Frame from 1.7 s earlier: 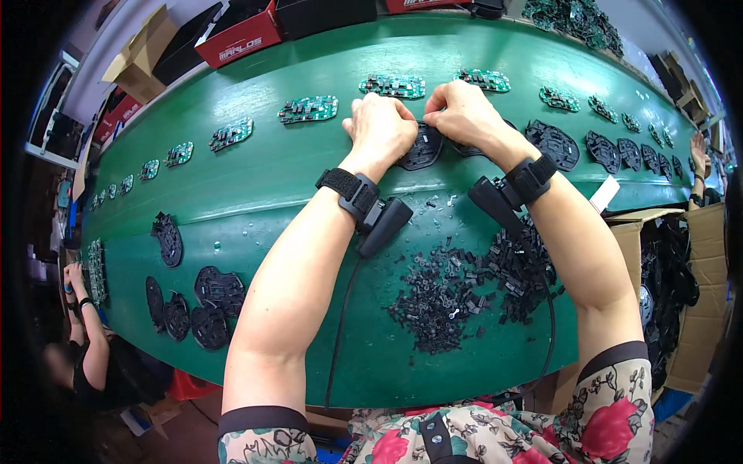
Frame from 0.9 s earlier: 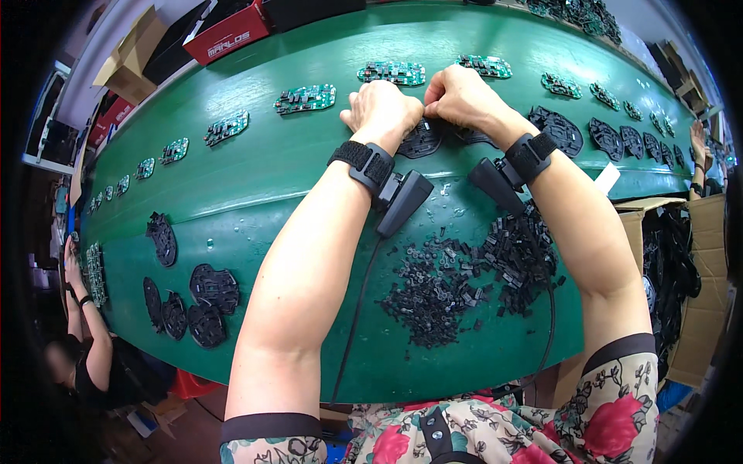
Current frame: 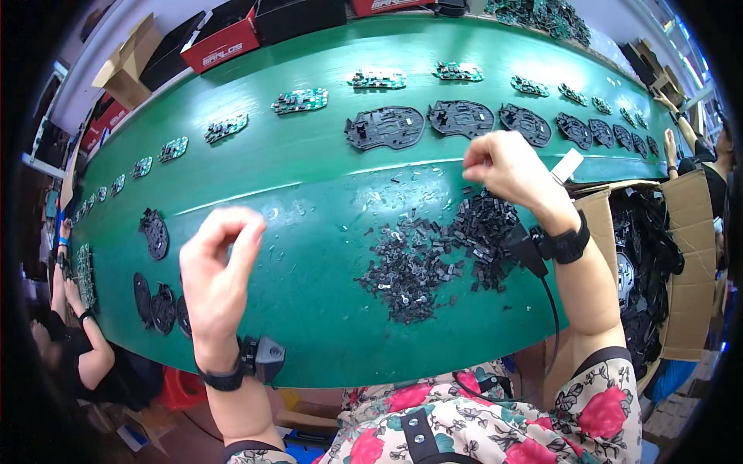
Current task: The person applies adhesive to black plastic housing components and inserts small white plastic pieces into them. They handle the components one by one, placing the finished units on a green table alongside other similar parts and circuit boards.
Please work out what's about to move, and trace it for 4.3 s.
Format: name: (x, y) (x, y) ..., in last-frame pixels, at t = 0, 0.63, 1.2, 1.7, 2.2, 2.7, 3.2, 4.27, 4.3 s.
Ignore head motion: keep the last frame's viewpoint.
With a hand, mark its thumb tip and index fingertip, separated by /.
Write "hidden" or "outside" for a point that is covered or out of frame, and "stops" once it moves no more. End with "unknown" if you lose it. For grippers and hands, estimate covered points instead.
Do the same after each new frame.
black plastic mouse housing: (204, 281) (204, 281) (261, 238) (285, 247) (290, 243) (327, 155) (327, 151) hidden hidden
left hand: (254, 228)/(254, 228) (221, 301)/(203, 290) (267, 289)/(273, 278) (282, 289)/(271, 270) (292, 282)/(276, 261) (307, 180)/(304, 166) (330, 161)/(323, 142) (407, 165)/(397, 165) (412, 155)/(400, 157)
right hand: (470, 173)/(472, 167) (425, 115)/(430, 111) (407, 112)/(412, 105) (414, 115)/(423, 103) (409, 120)/(411, 113) (376, 228)/(373, 223) (353, 149)/(349, 144) (398, 163)/(402, 158) (401, 161)/(404, 158)

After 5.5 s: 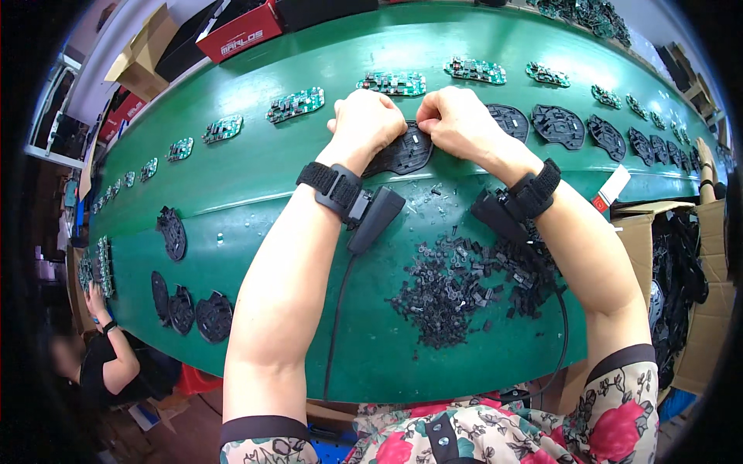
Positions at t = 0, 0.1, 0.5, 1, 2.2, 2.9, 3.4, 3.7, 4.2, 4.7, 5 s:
black plastic mouse housing: (401, 151) (404, 151) (405, 151) (426, 149) stops
left hand: (397, 127)/(393, 122) (398, 127)/(392, 121) (398, 124)/(386, 118) (424, 235)/(424, 212) (409, 452)/(425, 424) (430, 397)/(444, 377) (438, 407)/(459, 390) (381, 395)/(403, 379) (358, 436)/(371, 412) (309, 291)/(310, 275) (212, 293)/(204, 282)
right hand: (428, 125)/(423, 124) (429, 126)/(423, 124) (422, 120)/(428, 116) (421, 148)/(431, 139) (459, 435)/(441, 418) (478, 391)/(470, 378) (525, 383)/(526, 378) (496, 390)/(495, 383) (492, 317)/(489, 310) (506, 289)/(499, 285) (455, 116)/(449, 110)

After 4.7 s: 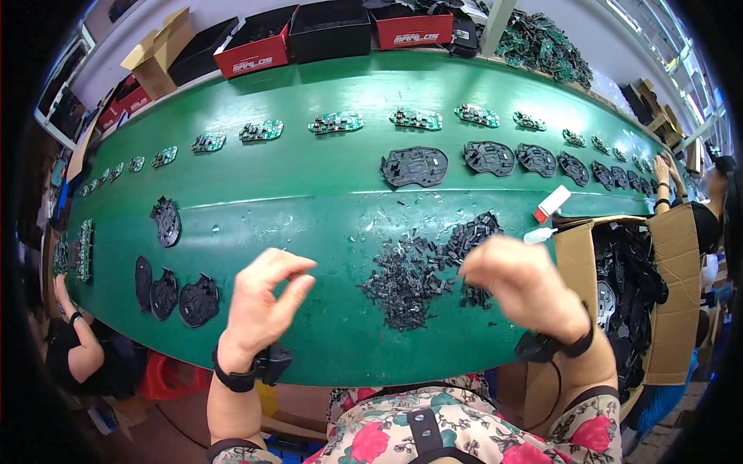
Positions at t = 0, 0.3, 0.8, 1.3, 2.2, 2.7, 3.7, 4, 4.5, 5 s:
black plastic mouse housing: (199, 300) (199, 300) (210, 296) (274, 221) (310, 162) (305, 162) (305, 162) (305, 162) (327, 161) (336, 162)
left hand: (308, 281)/(309, 266) (206, 284)/(199, 272) (219, 319)/(205, 294) (276, 257)/(268, 225) (298, 170)/(295, 147) (290, 195)/(282, 171) (325, 151)/(324, 148) (330, 146)/(327, 140) (335, 149)/(343, 146) (344, 152)/(347, 147)
right hand: (476, 278)/(471, 273) (436, 147)/(432, 143) (427, 155)/(429, 151) (431, 157)/(436, 149) (401, 235)/(399, 230) (395, 239)/(386, 229) (323, 141)/(324, 147) (354, 147)/(357, 149) (359, 155)/(363, 153) (361, 154)/(367, 151)

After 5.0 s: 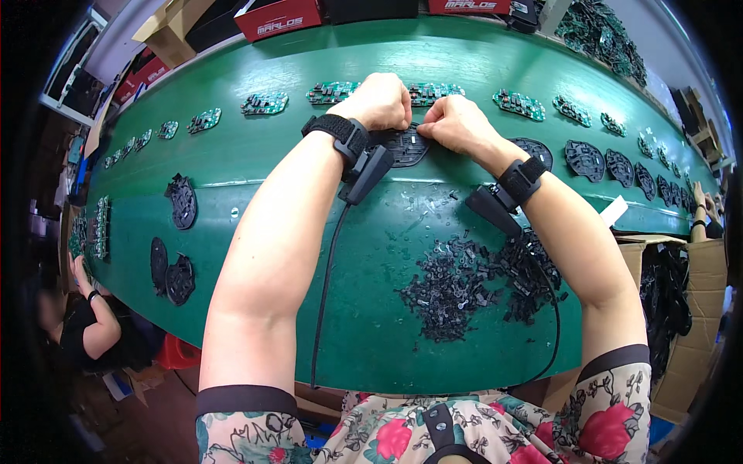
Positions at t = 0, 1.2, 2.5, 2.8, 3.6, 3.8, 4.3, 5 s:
black plastic mouse housing: (179, 281) (179, 281) (179, 281) (174, 274) (274, 263) (326, 270) (349, 281) (306, 277)
left hand: (401, 128)/(404, 122) (405, 127)/(395, 117) (220, 297)/(197, 277) (203, 286)/(180, 267) (304, 314)/(283, 271) (332, 321)/(314, 273) (342, 279)/(369, 256) (284, 277)/(261, 252)
right hand: (421, 132)/(427, 128) (427, 129)/(433, 127) (503, 227)/(509, 222) (503, 200)/(505, 195) (429, 129)/(430, 127) (429, 129)/(433, 122) (431, 123)/(432, 120) (420, 235)/(421, 227)

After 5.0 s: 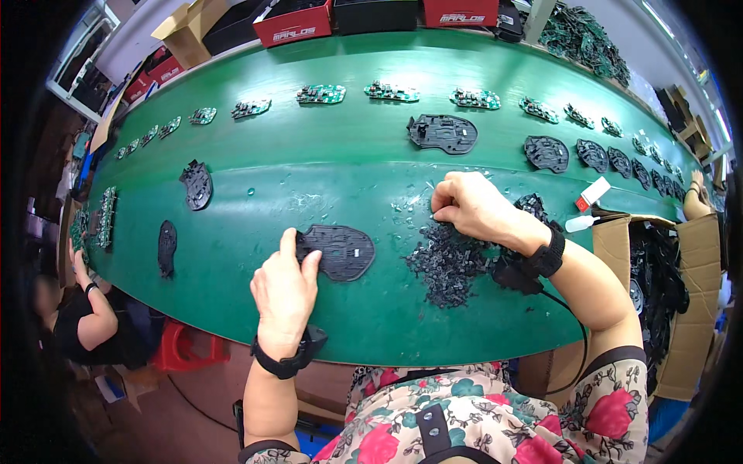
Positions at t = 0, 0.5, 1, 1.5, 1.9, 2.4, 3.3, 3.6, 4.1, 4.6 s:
black plastic mouse housing: (337, 252) (355, 225) (352, 218) (350, 157) (361, 124) (361, 124) (374, 143) (375, 144) (379, 144) (393, 140)
left hand: (312, 256)/(289, 232) (339, 238)/(304, 207) (349, 231)/(342, 198) (328, 190)/(332, 159) (362, 142)/(362, 121) (374, 119)/(373, 120) (374, 129)/(368, 126) (375, 130)/(369, 125) (377, 129)/(373, 124) (353, 109)/(348, 104)
right hand: (439, 217)/(439, 210) (432, 204)/(427, 198) (378, 189)/(376, 181) (384, 184)/(382, 174) (393, 145)/(392, 140) (384, 118)/(387, 113) (388, 129)/(394, 126) (388, 130)/(392, 123) (394, 127)/(393, 126) (403, 122)/(404, 120)

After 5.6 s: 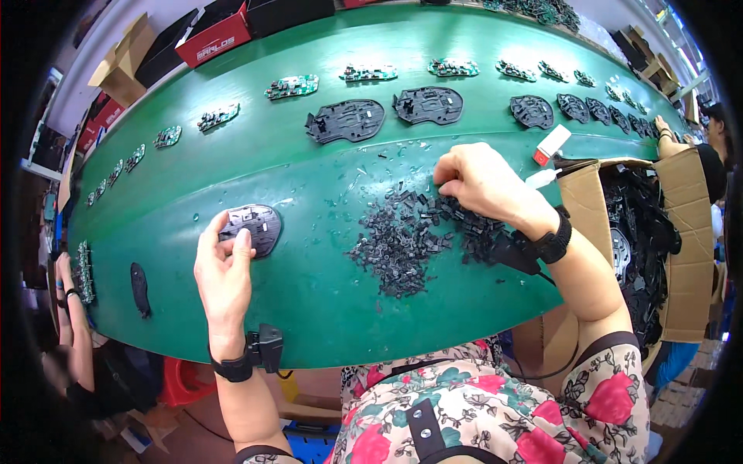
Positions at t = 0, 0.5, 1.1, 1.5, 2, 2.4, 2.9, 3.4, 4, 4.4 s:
black plastic mouse housing: (251, 230) (248, 233) (244, 209) (267, 143) (272, 136) (259, 137) stops
left hand: (244, 236)/(227, 217) (231, 252)/(216, 229) (231, 231)/(222, 219) (253, 159)/(245, 151) (261, 150)/(253, 140) (256, 162)/(248, 144) (276, 226)/(272, 211) (279, 226)/(274, 212) (292, 147)/(292, 142) (295, 117)/(289, 115)
right hand: (444, 188)/(444, 180) (450, 189)/(436, 182) (374, 101)/(371, 103) (368, 102)/(365, 102) (368, 102)/(370, 100) (370, 90)/(367, 90) (366, 198)/(366, 189) (346, 204)/(347, 200) (303, 135)/(302, 132) (317, 103)/(314, 100)

